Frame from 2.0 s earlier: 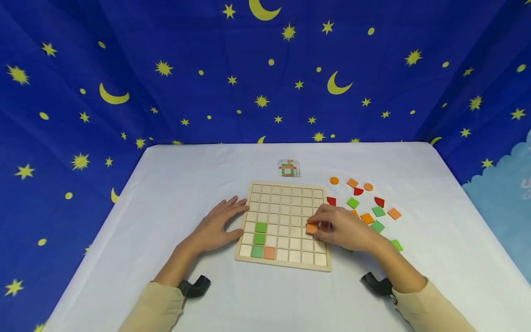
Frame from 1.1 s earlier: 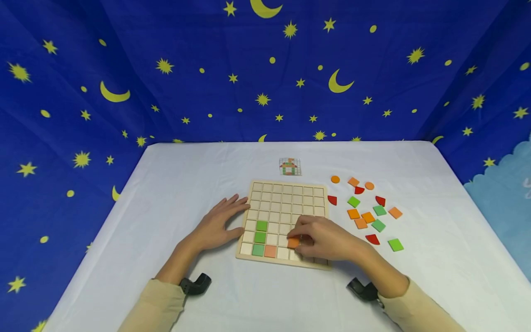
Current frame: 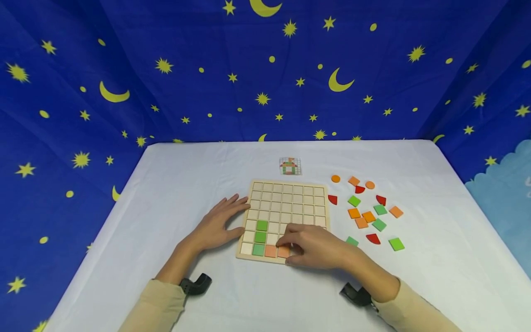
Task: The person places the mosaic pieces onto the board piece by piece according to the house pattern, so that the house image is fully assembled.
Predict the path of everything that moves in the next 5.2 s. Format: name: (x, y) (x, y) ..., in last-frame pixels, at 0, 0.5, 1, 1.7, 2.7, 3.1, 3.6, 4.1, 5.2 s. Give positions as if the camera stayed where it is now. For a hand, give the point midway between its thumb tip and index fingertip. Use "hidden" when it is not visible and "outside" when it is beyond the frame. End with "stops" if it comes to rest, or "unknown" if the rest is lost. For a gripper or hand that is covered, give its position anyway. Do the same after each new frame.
right hand: (279, 256) (281, 253) (299, 235) (322, 219) (351, 202) stops

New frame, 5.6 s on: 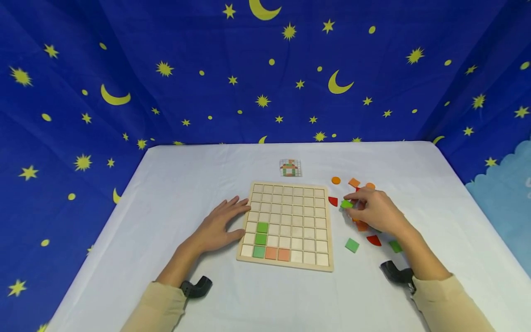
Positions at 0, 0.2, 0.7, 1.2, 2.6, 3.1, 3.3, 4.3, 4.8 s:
lime green square tile: (347, 205) (343, 206) (333, 213) (321, 226) (296, 256) stops
right hand: (344, 206) (341, 208) (331, 216) (317, 228) (293, 260) (293, 259) (295, 255) (336, 225) (355, 224)

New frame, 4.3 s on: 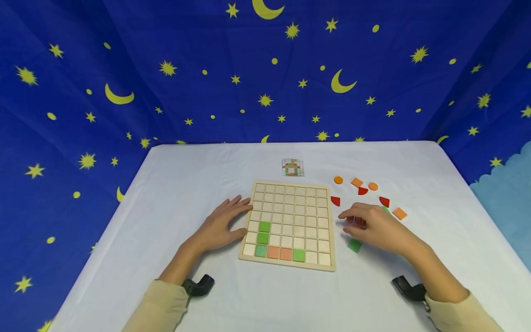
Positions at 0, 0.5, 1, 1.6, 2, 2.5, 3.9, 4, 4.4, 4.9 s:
mint green square tile: (383, 226) (383, 226) (383, 226) (383, 224) (375, 221) (359, 215) (313, 233) (310, 234) (301, 241) (298, 244)
right hand: (339, 225) (358, 224) (377, 228) (379, 227) (370, 223) (356, 218) (310, 236) (307, 237) (298, 242) (297, 245)

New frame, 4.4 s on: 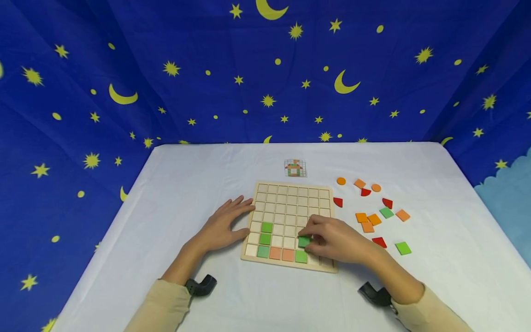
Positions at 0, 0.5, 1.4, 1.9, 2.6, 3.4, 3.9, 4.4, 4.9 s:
mint green square tile: (387, 212) (387, 212) (387, 212) (387, 212) (388, 212) (386, 215) (375, 216) (361, 218) (353, 218)
right hand: (300, 243) (299, 246) (321, 235) (353, 222) (379, 213) (383, 217) (374, 218) (360, 220) (352, 220)

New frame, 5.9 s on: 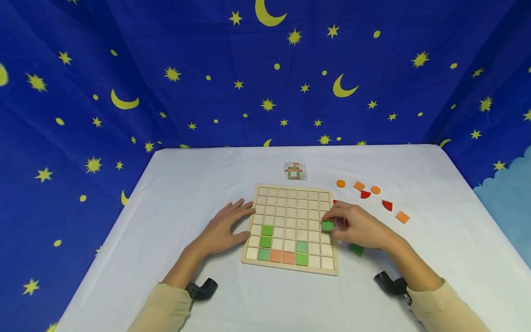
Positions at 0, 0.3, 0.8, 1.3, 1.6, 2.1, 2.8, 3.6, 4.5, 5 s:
mint green square tile: (328, 226) (322, 228) (311, 232) (303, 236) stops
bright orange square tile: (361, 219) (361, 219) (361, 219) (361, 219) (361, 219) (361, 219) (361, 219) (361, 216) (346, 215) (324, 216)
right hand: (326, 227) (320, 230) (309, 233) (301, 236) (300, 235) (313, 223) (342, 218) (357, 219) (343, 217) (320, 219)

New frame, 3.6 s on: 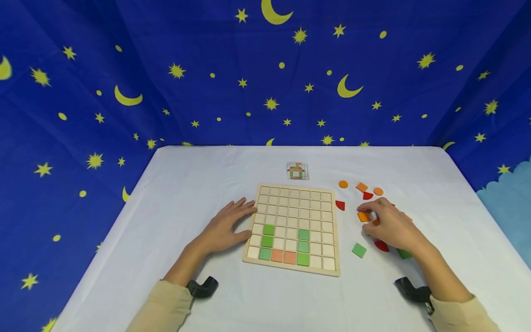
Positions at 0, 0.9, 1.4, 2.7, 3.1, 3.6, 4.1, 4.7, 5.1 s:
bright orange square tile: (363, 217) (349, 216) (326, 217) (304, 223) stops
right hand: (360, 220) (346, 218) (323, 219) (302, 225) (305, 222) (318, 215) (335, 208) (344, 211) (343, 215)

